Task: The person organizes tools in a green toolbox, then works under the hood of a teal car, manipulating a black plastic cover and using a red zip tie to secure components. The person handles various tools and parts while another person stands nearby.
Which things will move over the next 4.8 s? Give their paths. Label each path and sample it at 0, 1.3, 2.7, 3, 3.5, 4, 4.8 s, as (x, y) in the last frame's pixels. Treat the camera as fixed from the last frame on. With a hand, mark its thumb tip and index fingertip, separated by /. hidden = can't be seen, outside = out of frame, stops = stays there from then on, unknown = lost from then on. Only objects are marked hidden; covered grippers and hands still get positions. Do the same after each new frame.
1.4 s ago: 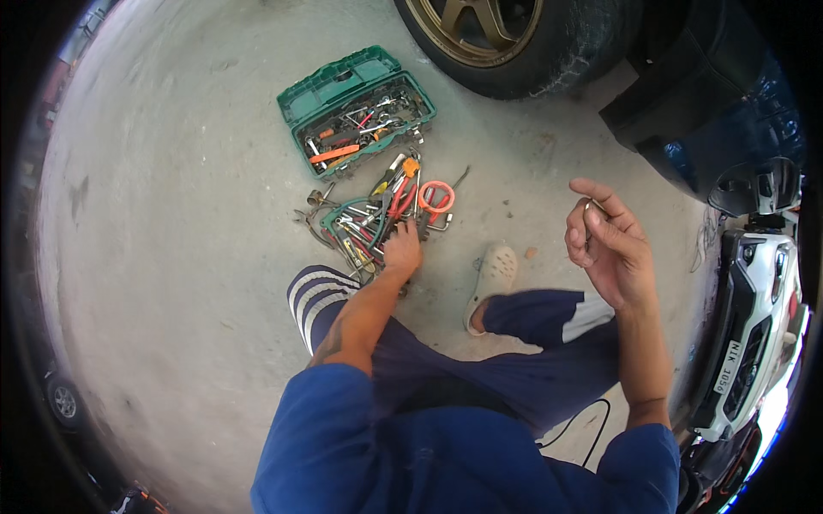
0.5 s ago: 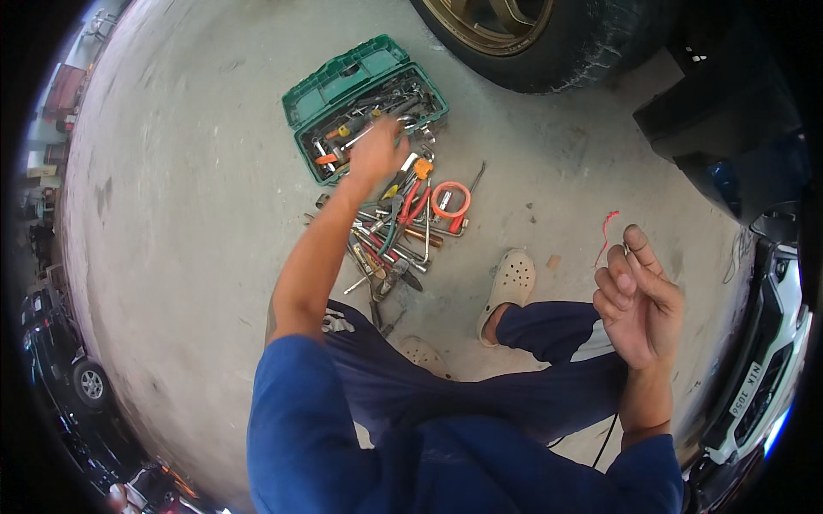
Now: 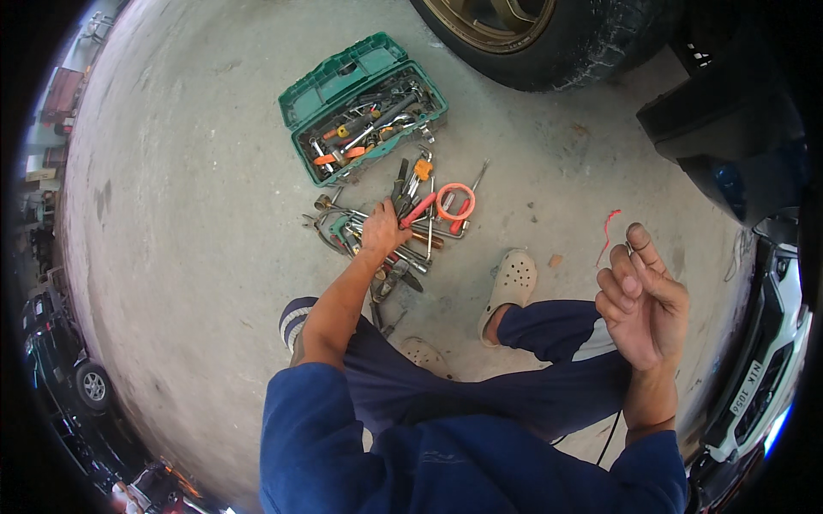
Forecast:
red pliers and yellow cutter bunch: (411, 206) (383, 81) (396, 118) stops
chrome socket wrench: (430, 231) (430, 231) (430, 231) (430, 231) (435, 215) (382, 148) (356, 113)
small metal pin: (630, 249) (599, 244) (620, 230) (616, 238) (614, 247) (610, 244) (620, 260)
left hand: (407, 232)/(386, 200) (368, 115)/(357, 82) (423, 193)/(409, 171) (420, 187)/(402, 176) (433, 241)/(423, 225) (338, 179)/(348, 158) (354, 137)/(353, 121)
right hand: (643, 256)/(624, 223) (611, 252)/(592, 222) (634, 238)/(616, 211) (628, 245)/(610, 212) (627, 257)/(609, 219) (626, 254)/(607, 222) (634, 268)/(621, 240)

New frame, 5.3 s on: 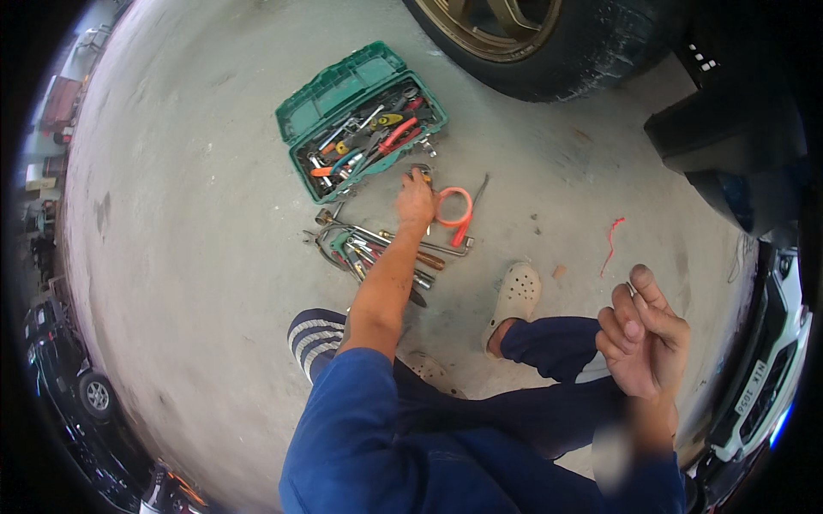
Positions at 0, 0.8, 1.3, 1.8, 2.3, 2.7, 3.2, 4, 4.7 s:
orange tape roll: (453, 206) (453, 206) (388, 160) (366, 142) (375, 113) stops
red-handled screwdriver: (467, 221) (467, 221) (386, 168) (350, 134) (338, 159) stops
hex key set in orange holder: (422, 177) (340, 128) stops
wood-handled screwdriver and L-shaped socket wrench: (423, 252) (423, 252) (423, 252) (423, 252) (423, 252) (421, 264) (350, 162) (345, 169) (345, 169)
bunch of long metal socket wrenches: (369, 244) (369, 244) (369, 244) (369, 244) (369, 244) (369, 244) (369, 244) (375, 264) (364, 270)
large red-handled pliers: (373, 266) (373, 266) (373, 266) (373, 266) (373, 266) (373, 266) (373, 266) (389, 272) (403, 277)
green T-handle wrench: (341, 245) (341, 245) (341, 245) (341, 245) (341, 245) (341, 245) (341, 245) (341, 245) (328, 276)
small metal pin: (631, 289) (627, 281) (634, 279) (623, 282) (611, 284) (604, 281) (610, 282) (584, 280) (593, 287)
left hand: (437, 190)/(415, 166) (461, 220)/(450, 209) (398, 177)/(393, 157) (352, 127)/(359, 130) (386, 257)/(404, 232) (419, 266)/(423, 251) (382, 150)/(382, 125) (387, 277)/(395, 253) (385, 269)/(388, 258)
right hand: (642, 296)/(631, 270) (637, 294)/(624, 259) (648, 289)/(633, 257) (636, 286)/(619, 246) (629, 295)/(608, 258) (622, 288)/(600, 254) (628, 289)/(608, 254) (604, 289)/(579, 260) (609, 294)/(589, 266)

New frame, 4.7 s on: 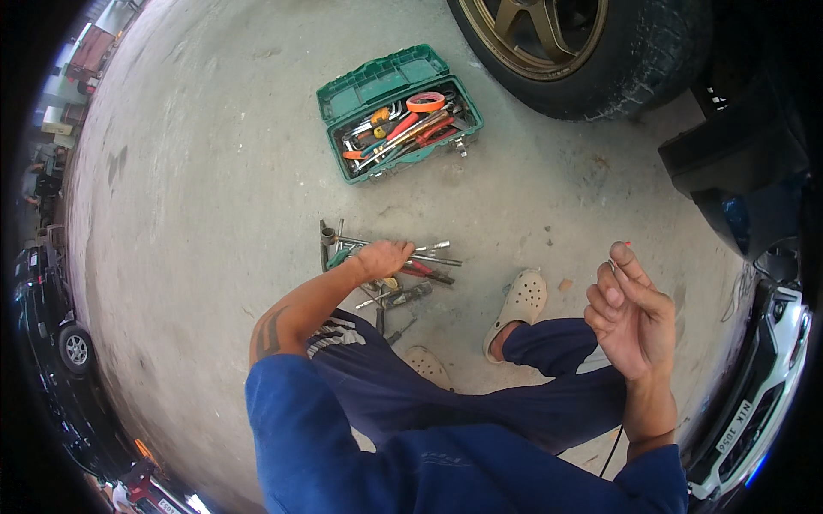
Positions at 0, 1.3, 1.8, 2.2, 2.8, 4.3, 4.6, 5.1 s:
orange tape roll: (426, 102) (426, 102) (426, 102) (426, 102) (424, 105) (369, 140) (369, 140) (364, 134)
bunch of long metal socket wrenches: (383, 253) (392, 119) (395, 119) (403, 120) stops
large red-handled pliers: (418, 267) (440, 148) (440, 144) (455, 151) (445, 153) (406, 85) (410, 106) (404, 101)
green T-handle wrench: (342, 258) (388, 186) stops
bunch of dark pliers and metal tools: hidden (313, 236) (313, 236) (313, 236) (313, 236) (313, 236) (313, 236) (336, 249)
left hand: (399, 261)/(404, 250) (379, 157)/(360, 141) (404, 148)/(383, 116) (422, 143)/(423, 117) (414, 120)/(414, 109) (375, 163)/(372, 156) (368, 161)/(361, 149) (342, 245)/(329, 235)
right hand: (625, 273)/(609, 247) (456, 150)/(451, 119) (470, 149)/(445, 110) (480, 143)/(469, 129) (482, 137)/(461, 127) (429, 81)/(423, 71) (440, 117)/(426, 101) (402, 293)/(389, 259)

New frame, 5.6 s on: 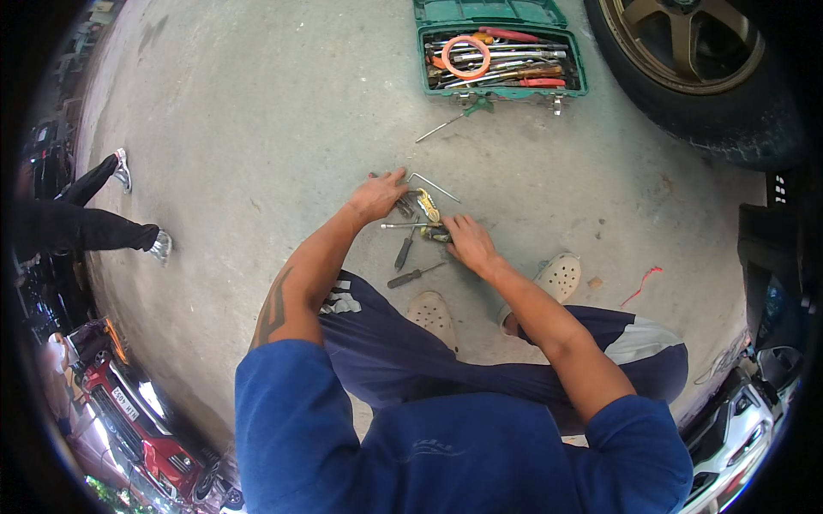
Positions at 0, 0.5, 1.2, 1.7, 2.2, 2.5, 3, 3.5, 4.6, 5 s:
green T-handle wrench: (462, 114) (462, 114) (462, 114) (462, 114) (462, 114) (462, 114) (462, 114) (462, 114) (537, 50) hidden
bunch of dark pliers and metal tools: (395, 199) (415, 224) (505, 60) (524, 53) (512, 49) (505, 52) (493, 58) stops
black and yellow screwdriver: (437, 234) (481, 212) (449, 191) (569, 109) (553, 77) (546, 75) (557, 78) stops
thin silver hex key: (436, 186) (436, 186) (428, 182) (547, 90) (535, 58) hidden hidden hidden hidden hidden
yellow utility knife: (428, 206) (428, 206) (428, 206) (428, 206) (428, 206) (428, 206) (428, 206) (468, 177) (557, 55) (555, 58)
black-handled screwdriver: (411, 275) (411, 275) (411, 275) (411, 275) (411, 275) (411, 275) (411, 275) (427, 186) hidden hidden
left hand: (394, 201)/(402, 186) (415, 233)/(407, 221) (479, 81)/(461, 71) (510, 68)/(519, 45) (482, 72)/(500, 54) (525, 44)/(509, 21) (420, 271)/(414, 255) (424, 200)/(425, 189) (511, 76)/(499, 38) (504, 64)/(496, 30)
right hand: (450, 247)/(445, 222) (480, 225)/(487, 206) (450, 210)/(456, 196) (562, 130)/(567, 109) (551, 93)/(556, 66) (543, 86)/(547, 58) (474, 164)/(483, 147) (468, 192)/(472, 177) (534, 76)/(535, 68) (606, 217)/(610, 212)

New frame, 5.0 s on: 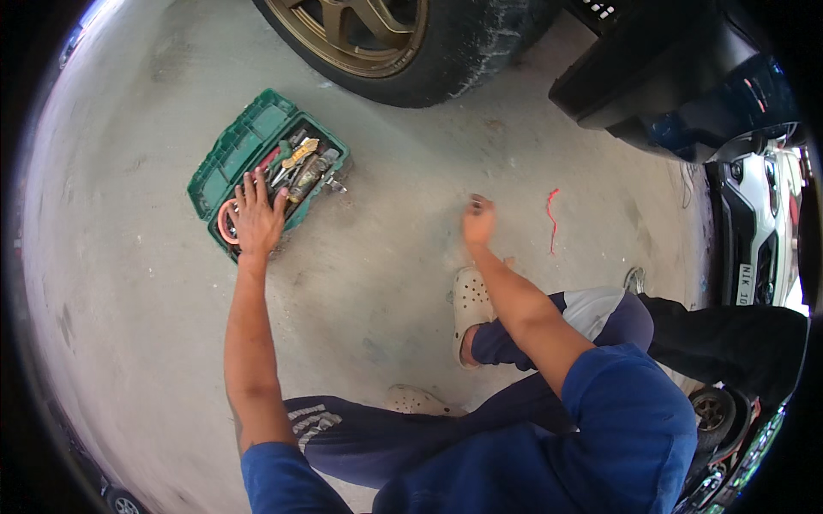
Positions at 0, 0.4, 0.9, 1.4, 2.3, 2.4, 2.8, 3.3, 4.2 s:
small metal pin: hidden (477, 234) (459, 255) outside hidden hidden hidden hidden hidden
left hand: (280, 191)/(254, 169) (429, 217)/(434, 204) (464, 255)/(460, 242) outside unknown
right hand: (471, 205)/(472, 196) (470, 234)/(475, 228) (460, 238)/(448, 239) outside unknown

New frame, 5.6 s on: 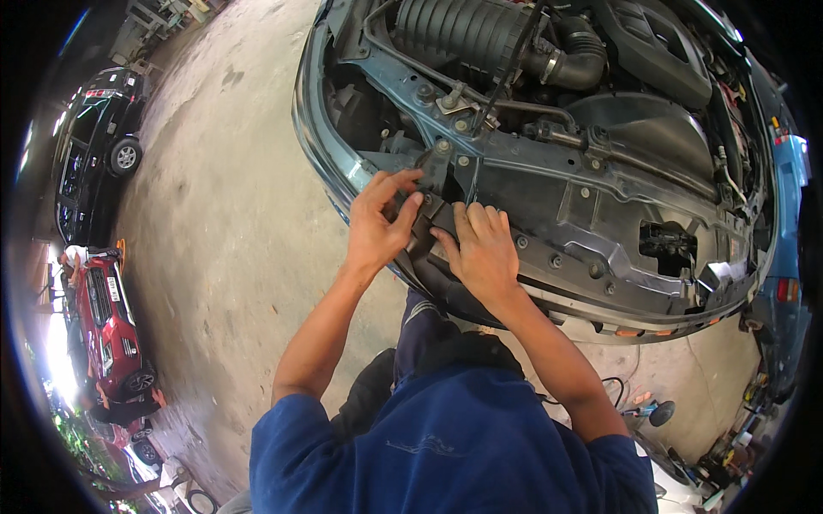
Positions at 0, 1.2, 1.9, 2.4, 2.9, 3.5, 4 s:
small metal pin: hidden (388, 181) (424, 185) hidden hidden hidden hidden
left hand: (408, 202)/(417, 191) (395, 194)/(408, 160) (406, 176)/(415, 174) (411, 188)/(427, 182) (419, 190)/(420, 182) (435, 171)/(445, 173) (455, 145)/(450, 147)
right hand: (437, 234)/(457, 207) (436, 232)/(455, 209) (436, 232)/(455, 207) (436, 232)/(455, 207) (436, 232)/(454, 208) (450, 215)/(474, 186) (455, 197)/(471, 164)

